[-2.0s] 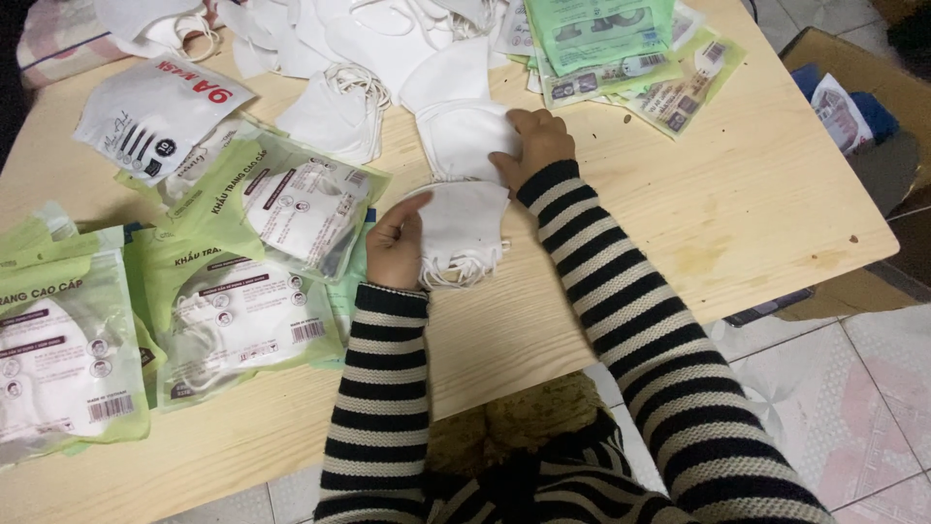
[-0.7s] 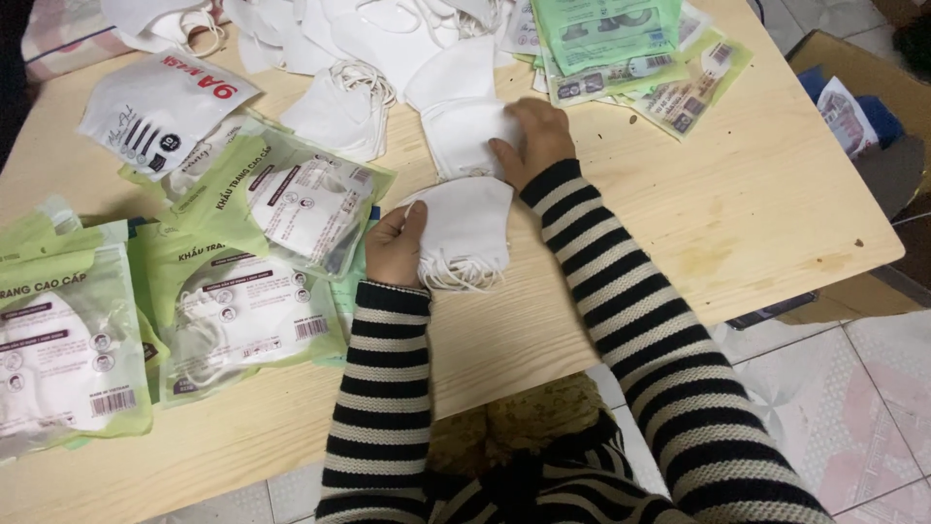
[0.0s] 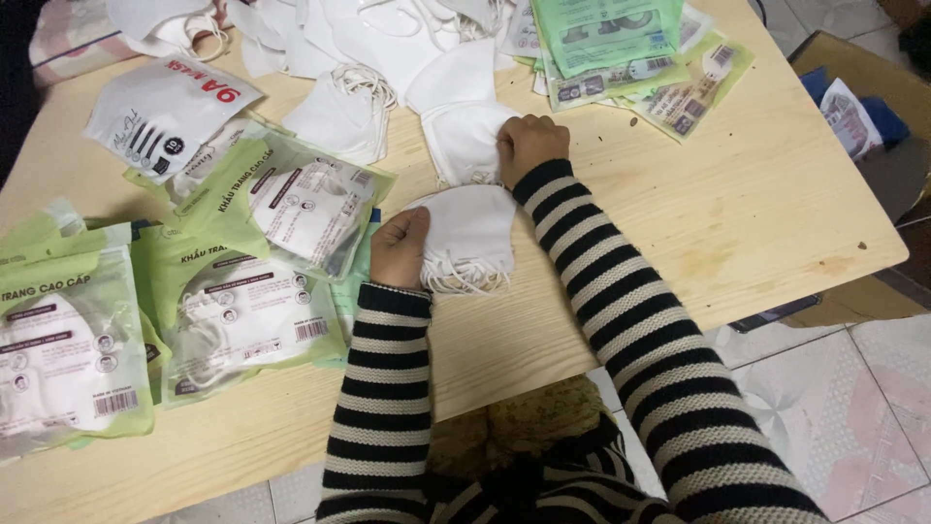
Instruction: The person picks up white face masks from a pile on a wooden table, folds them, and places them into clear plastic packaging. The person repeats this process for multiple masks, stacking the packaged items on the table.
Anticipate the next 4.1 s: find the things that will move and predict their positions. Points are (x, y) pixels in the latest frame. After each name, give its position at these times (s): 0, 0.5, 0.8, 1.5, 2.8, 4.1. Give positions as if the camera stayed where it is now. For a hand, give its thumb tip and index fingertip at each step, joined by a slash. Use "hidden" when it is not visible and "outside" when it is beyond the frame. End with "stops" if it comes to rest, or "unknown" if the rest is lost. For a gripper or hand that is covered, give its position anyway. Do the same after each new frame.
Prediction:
thick stack of white masks: (465, 236) (464, 249) (464, 241) (465, 234) (465, 233) (456, 220)
white face mask: (471, 138) (462, 199) (461, 219) hidden hidden hidden
white face mask: hidden (471, 132) (471, 132) (469, 136) (463, 219) hidden
white face mask: hidden hidden hidden hidden (468, 136) (453, 204)
left hand: (420, 209)/(430, 210) (406, 195)/(429, 208) (421, 206)/(430, 209) (426, 213)/(424, 186) (420, 208)/(419, 199) (414, 201)/(426, 195)
right hand: (503, 141)/(507, 141) (493, 184)/(492, 181) (478, 177)/(476, 177) (492, 148)/(493, 148) (492, 150)/(493, 150) (482, 149)/(484, 136)

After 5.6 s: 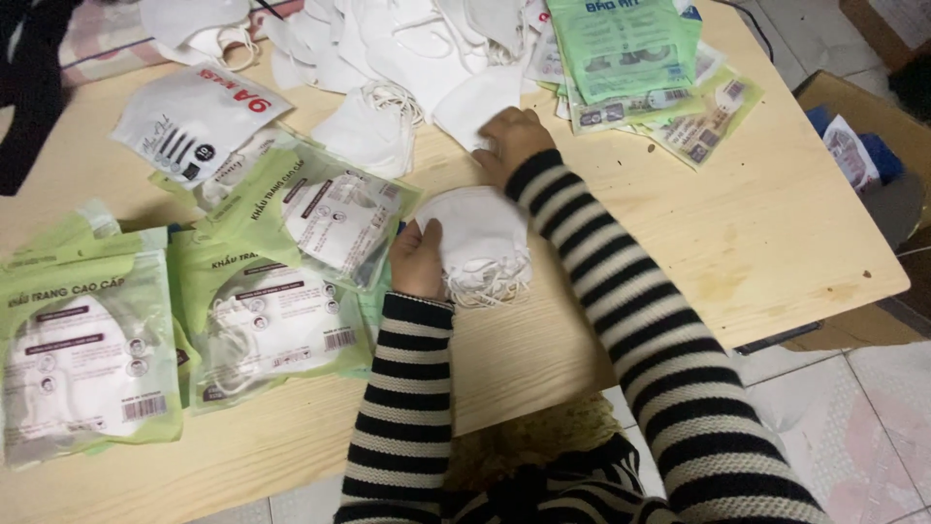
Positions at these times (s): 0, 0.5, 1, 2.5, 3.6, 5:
white face mask: (477, 108) (510, 122) (504, 127) (538, 133) (516, 128) (485, 231)
white face mask: hidden hidden (518, 165) (470, 227) (476, 230) hidden
left hand: (435, 219)/(439, 210) (435, 219)/(441, 212) (435, 219)/(438, 213) (448, 216)/(451, 211) (434, 222)/(443, 213) (444, 226)/(423, 194)
right hand: (478, 154)/(481, 135) (510, 171)/(525, 165) (526, 171)/(541, 119) (475, 188)/(477, 176) (536, 146)/(533, 147) (532, 160)/(545, 138)

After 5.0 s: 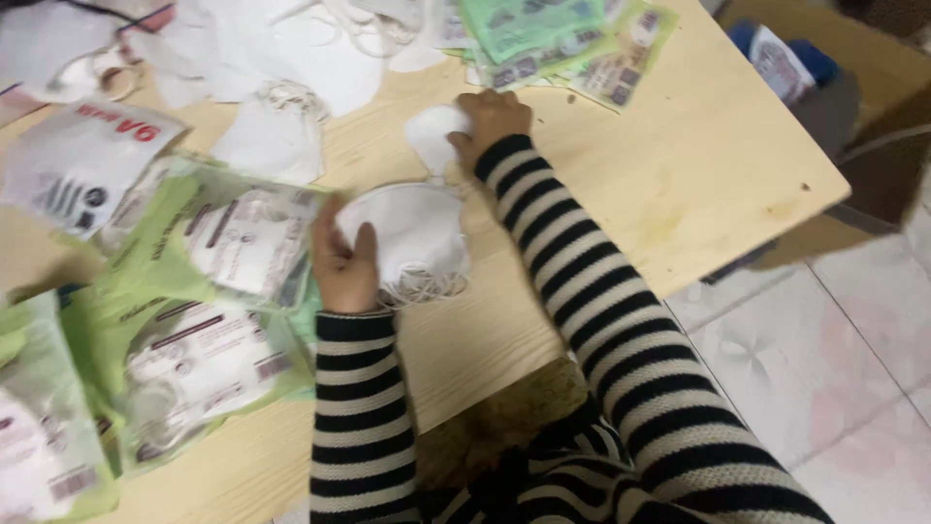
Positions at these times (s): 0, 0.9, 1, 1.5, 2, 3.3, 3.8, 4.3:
thick stack of white masks: (407, 240) (394, 244) (385, 235) (429, 258) (428, 265) (427, 227) (414, 226) (403, 224)
small stack of white masks: (272, 132) (272, 132) (272, 132) (272, 132) (267, 131) (467, 172) (456, 176) (455, 162)
white face mask: (435, 138) (368, 215) (373, 216) hidden hidden hidden hidden hidden
left hand: (364, 226)/(335, 197) (352, 217)/(362, 219) (353, 221)/(358, 230) (386, 219)/(382, 209) (388, 225)/(393, 216) (391, 214)/(381, 210) (373, 207)/(371, 209) (351, 216)/(345, 197)
right hand: (450, 136)/(460, 110) (379, 206)/(372, 180) (391, 177)/(390, 148) (340, 174)/(296, 154) (316, 160)/(300, 149) (465, 164)/(464, 132) (484, 157)/(484, 120) (494, 123)/(492, 115)

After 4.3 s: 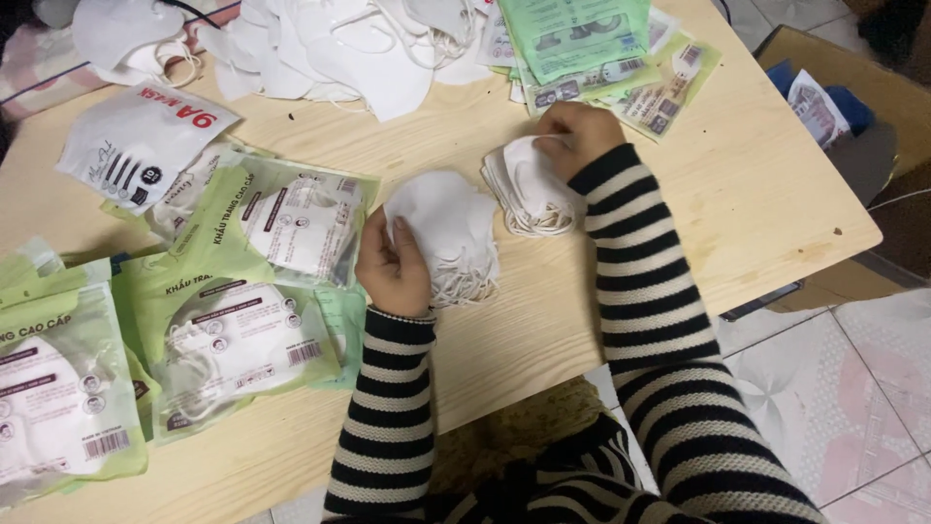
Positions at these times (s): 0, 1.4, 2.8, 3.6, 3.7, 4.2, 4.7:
thick stack of white masks: (444, 233) (456, 245) (459, 255) (460, 244) (460, 244) (460, 244) (461, 255)
white face mask: (535, 172) (461, 231) hidden hidden hidden hidden hidden
white face mask: hidden (526, 172) (468, 226) (465, 229) (465, 229) (464, 229) hidden
white face mask: hidden hidden hidden (525, 172) (525, 172) (530, 164) (470, 224)
left hand: (394, 220)/(391, 201) (410, 218)/(414, 201) (403, 219)/(414, 208) stops
right hand: (540, 142)/(539, 134) (537, 169)/(543, 138) (464, 189)/(469, 175) (538, 165)/(538, 131) (538, 166)/(542, 134) (544, 123)/(543, 117) (478, 183)/(476, 170)

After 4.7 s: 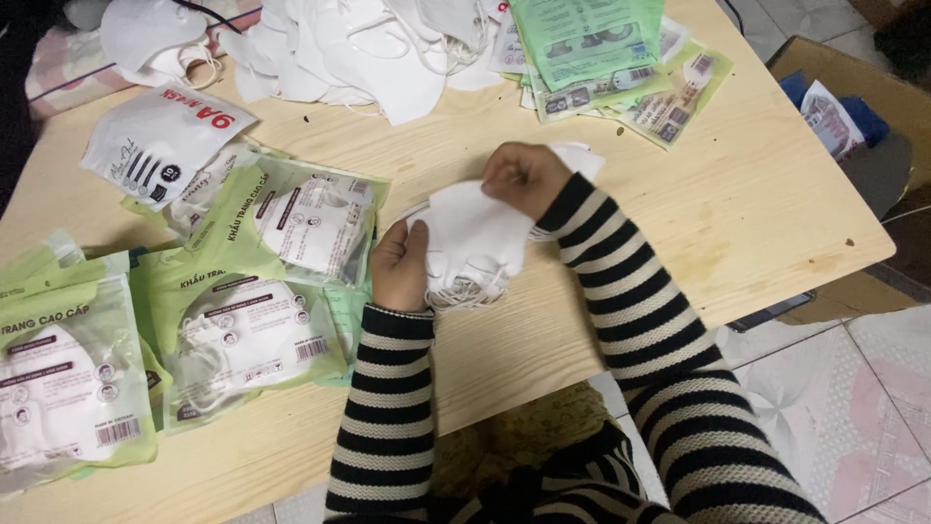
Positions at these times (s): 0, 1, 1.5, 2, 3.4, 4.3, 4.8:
white face mask: hidden (528, 179) (530, 178) (557, 178) (473, 237) hidden hidden
white face mask: hidden hidden hidden hidden (526, 173) (465, 246) (465, 239)
left hand: (417, 221)/(428, 214) (422, 229)/(425, 218) (425, 227)/(428, 214) (424, 226)/(424, 212) (423, 232)/(403, 198) (435, 218)/(442, 219) (415, 230)/(422, 233)
right hand: (484, 188)/(482, 176) (531, 170)/(538, 142) (542, 167)/(546, 157) (544, 138)/(548, 117) (542, 174)/(547, 155) (455, 224)/(458, 209) (527, 156)/(532, 152)

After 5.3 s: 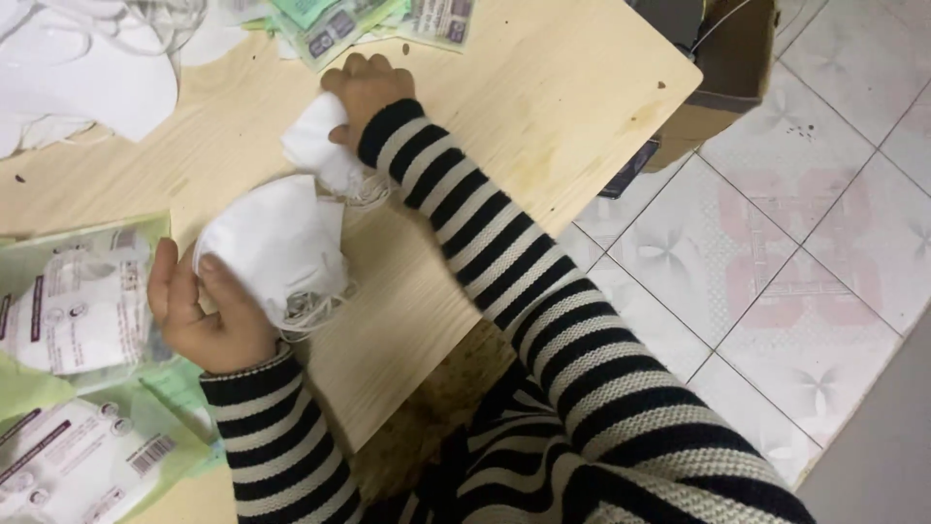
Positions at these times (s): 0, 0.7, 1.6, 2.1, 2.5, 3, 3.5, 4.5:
thick stack of white masks: (275, 253) (278, 260) (271, 263) (267, 245) (276, 253) (278, 276) (244, 253) (20, 251)
white face mask: (323, 140) (271, 222) (263, 244) (221, 244) (135, 305) hidden hidden hidden
white face mask: hidden hidden (347, 116) (320, 134) (305, 123) (218, 262) hidden hidden
left hand: (206, 263)/(199, 251) (203, 260)/(226, 251) (203, 255)/(216, 236) (191, 257)/(161, 236) (209, 260)/(176, 236) (208, 256)/(151, 237) (157, 273)/(87, 274) (139, 304)/(81, 297)
right hand: (332, 133)/(332, 88) (248, 165)/(252, 166) (237, 207)/(241, 197) (327, 127)/(325, 79) (316, 58)/(322, 45) (247, 271)/(200, 211) (283, 278)/(203, 216) (337, 173)/(328, 122)

